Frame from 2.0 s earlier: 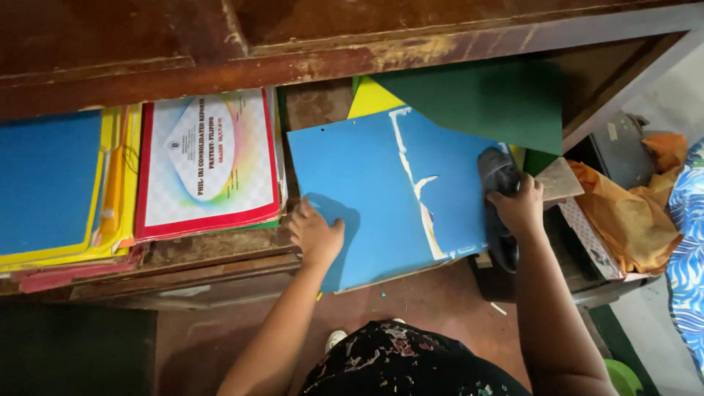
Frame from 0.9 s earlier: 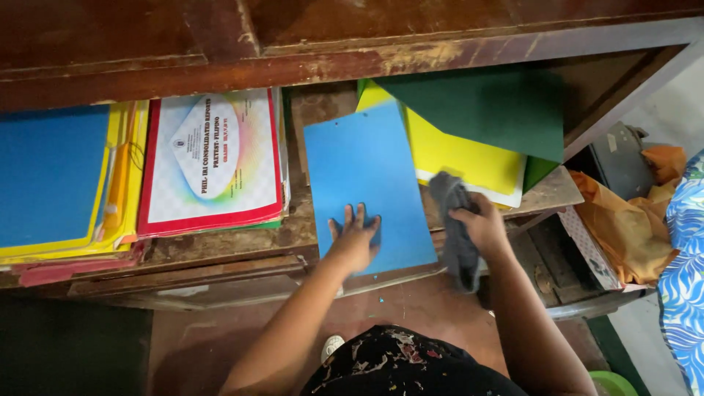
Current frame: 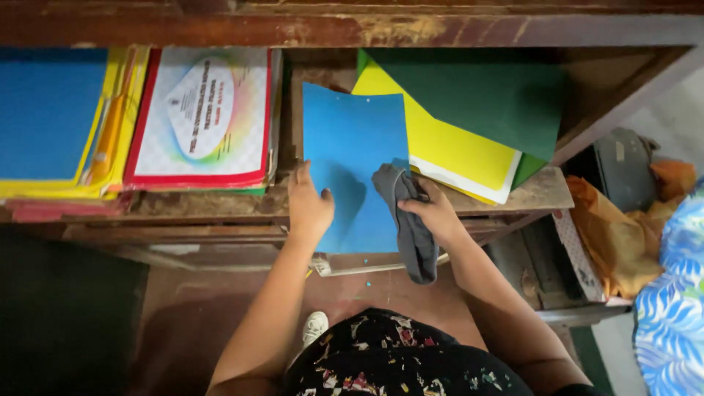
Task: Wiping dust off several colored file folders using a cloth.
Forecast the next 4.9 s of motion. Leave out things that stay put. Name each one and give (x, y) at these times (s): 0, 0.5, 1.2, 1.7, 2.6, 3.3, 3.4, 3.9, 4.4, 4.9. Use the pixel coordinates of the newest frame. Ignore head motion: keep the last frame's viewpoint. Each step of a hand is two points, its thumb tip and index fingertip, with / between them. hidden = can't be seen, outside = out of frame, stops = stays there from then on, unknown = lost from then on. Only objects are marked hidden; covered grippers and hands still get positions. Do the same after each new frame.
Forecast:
gray cloth: (407, 220) (379, 216) (161, 183) (75, 128) (24, 123) (275, 147) (324, 154) (443, 184) (444, 187) (448, 225)
blue folder: (355, 171) (323, 160) (132, 126) (65, 101) (52, 92) (44, 104) stops
yellow folder with black spine: (445, 143) (445, 143) (445, 143) (445, 143) (445, 143) (445, 143) (445, 143) (445, 143) (430, 129) (418, 128)
left hand: (323, 191)/(307, 160) (285, 180)/(276, 163) (37, 132)/(39, 127) outside (22, 161)/outside (273, 201)/(255, 148) (308, 202)/(298, 150) (347, 125)/(321, 109) (334, 119)/(324, 121) (323, 141)/(319, 134)
right hand: (390, 203)/(405, 179) (364, 206)/(374, 173) (154, 186)/(164, 142) (52, 116)/(62, 68) (40, 145)/outside (283, 168)/(261, 143) (334, 181)/(312, 140) (443, 206)/(461, 156) (442, 204)/(461, 162) (445, 207)/(473, 186)

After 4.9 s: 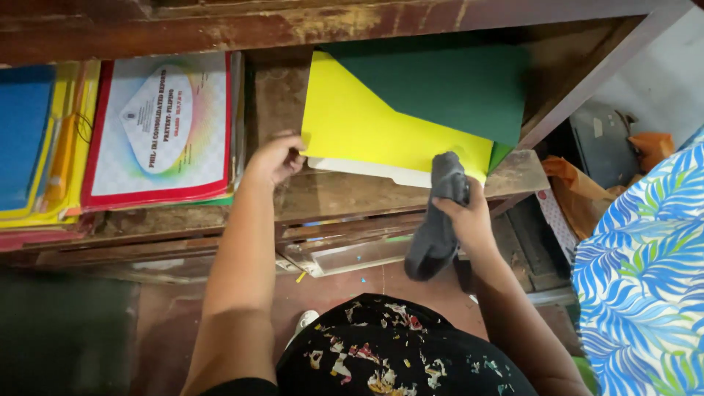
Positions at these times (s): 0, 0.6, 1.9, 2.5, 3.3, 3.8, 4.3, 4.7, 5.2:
gray cloth: (439, 218) (409, 233) (440, 196) (398, 108) (356, 159) (341, 169) (302, 190) (354, 174) (403, 169)
yellow folder with black spine: (391, 132) (382, 157) (359, 173) (357, 177) (363, 176) (369, 177) (349, 164) (332, 151) (331, 151)
left hand: (306, 148)/(301, 141) (320, 182)/(302, 180) (306, 193)/(283, 174) (319, 198)/(309, 167) (316, 197)/(289, 159) (315, 191)/(312, 189) (298, 173)/(284, 161) (294, 180)/(275, 157) (324, 205)/(321, 177)
right hand: (434, 200)/(459, 176) (404, 208)/(424, 197) (435, 167)/(470, 149) (376, 119)/(378, 97) (356, 176)/(342, 161) (349, 191)/(336, 170) (308, 214)/(305, 183) (354, 198)/(352, 171) (397, 179)/(432, 138)

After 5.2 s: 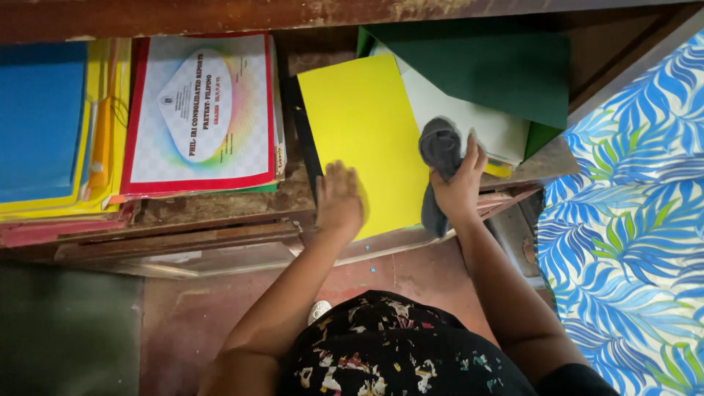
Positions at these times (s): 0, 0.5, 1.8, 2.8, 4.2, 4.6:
gray cloth: (440, 165) (417, 190) (421, 191) (412, 164) (400, 91) (347, 112)
yellow folder with black spine: (361, 145) (358, 153) (360, 154) (362, 160) (372, 175) (375, 174)
left hand: (356, 200)/(352, 172) (334, 187)/(305, 158) (328, 191)/(304, 173) (322, 115)/(341, 111) (337, 178)/(323, 162) (335, 176)/(326, 162)
right hand: (433, 175)/(471, 134) (401, 179)/(419, 152) (411, 171)/(415, 143) (416, 146)/(396, 129) (388, 106)/(385, 84) (355, 122)/(334, 111)

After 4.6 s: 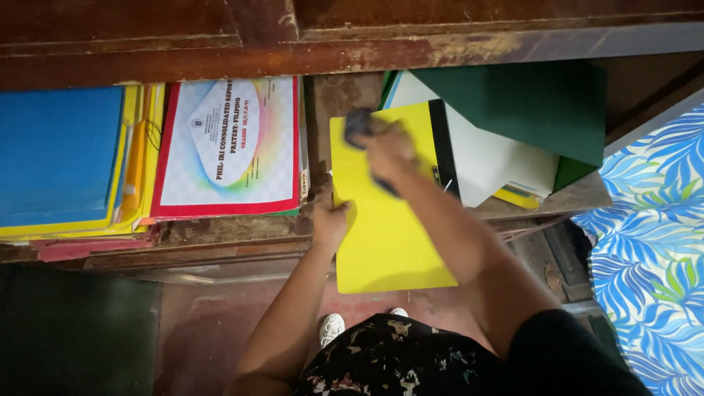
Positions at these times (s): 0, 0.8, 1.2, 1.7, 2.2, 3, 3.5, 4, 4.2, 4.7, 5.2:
gray cloth: (367, 137) (447, 144) (480, 178) (465, 232) (359, 218) (405, 192) (419, 199) (524, 138) (526, 133) (375, 187) (401, 207)
yellow folder with black spine: (394, 200) (394, 199) (390, 193) (384, 173) (385, 169) (394, 174) (405, 193) (397, 179) (381, 167) (378, 161) (377, 178)
left hand: (353, 201)/(344, 186) (350, 204)/(341, 183) (347, 202)/(330, 179) (351, 189)/(331, 172) (344, 190)/(330, 173) (377, 180)/(378, 165) (389, 172)/(384, 157) (275, 180)/(283, 174) (256, 182)/(257, 172) (265, 174)/(251, 162) (241, 186)/(238, 157)
right hand: (376, 148)/(355, 136) (449, 140)/(435, 120) (482, 178)/(470, 155) (476, 244)/(457, 230) (372, 247)/(354, 232) (383, 199)/(405, 152) (399, 187)/(417, 143) (501, 144)/(514, 109) (514, 147)/(530, 120) (389, 211)/(370, 201) (403, 229)/(387, 217)

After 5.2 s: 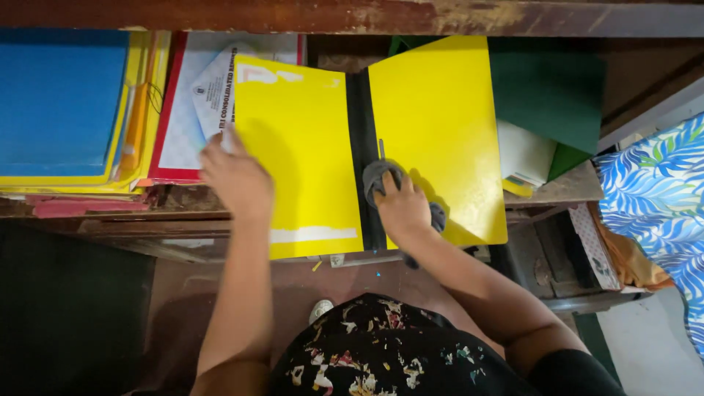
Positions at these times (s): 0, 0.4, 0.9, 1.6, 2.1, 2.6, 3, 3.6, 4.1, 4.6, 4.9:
gray cloth: (389, 187) (381, 137) (373, 106) (425, 171) (443, 179) (451, 96) (345, 181) (294, 188) (334, 156) (354, 193) (463, 139)
yellow folder with black spine: (366, 154) (371, 157) (370, 155) (370, 152) (364, 154) (362, 164) (367, 147) (373, 151) (373, 157) (373, 148) (409, 136)
left hand: (233, 151)/(231, 122) (373, 246)/(371, 201) (361, 250)/(361, 200) (355, 247)/(358, 206) (349, 246)/(367, 201) (347, 242)/(367, 204) (369, 253)/(363, 225) (276, 185)/(249, 156) (270, 193)/(257, 161) (286, 166)/(280, 147) (380, 151)/(357, 123)
right hand: (390, 208)/(375, 196) (368, 151)/(367, 140) (366, 121)/(361, 115) (430, 180)/(421, 172) (446, 196)/(437, 181) (450, 102)/(446, 69) (347, 197)/(338, 189) (305, 206)/(288, 184) (330, 160)/(333, 137) (356, 206)/(352, 182) (452, 145)/(499, 116)

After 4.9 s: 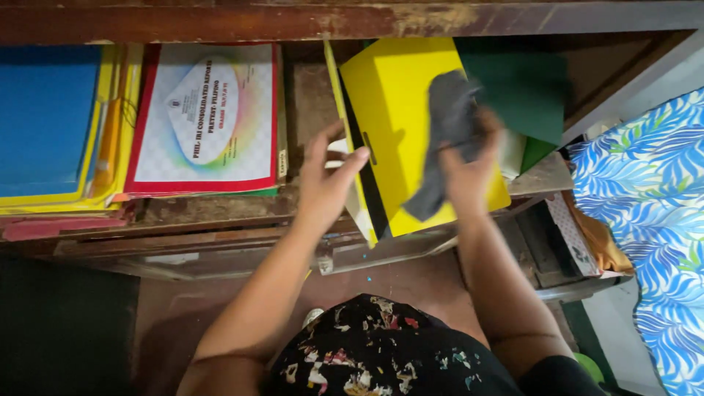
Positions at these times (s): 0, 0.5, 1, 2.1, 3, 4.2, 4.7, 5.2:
gray cloth: (449, 137) (552, 141) (468, 166) (250, 190) (84, 138) (275, 142) (484, 181) (410, 157)
yellow folder with black spine: (396, 137) (410, 140) (393, 138) (228, 137) (117, 120) (73, 121) stops
white paper sheet: (354, 181) (354, 181) (354, 181) (354, 181) (354, 181) (354, 181) (416, 168) (456, 171)
left hand: (369, 154)/(345, 129) (449, 182)/(437, 163) (360, 203)/(337, 181) (118, 173)/(95, 152) outside (200, 163)/(158, 115) (392, 171)/(364, 134) (387, 185)/(365, 153)
right hand: (439, 144)/(481, 113) (547, 153)/(564, 132) (473, 170)/(488, 151) (251, 196)/(262, 154) (82, 143)/(76, 89) (282, 167)/(273, 139) (472, 197)/(492, 181) (414, 195)/(405, 164)

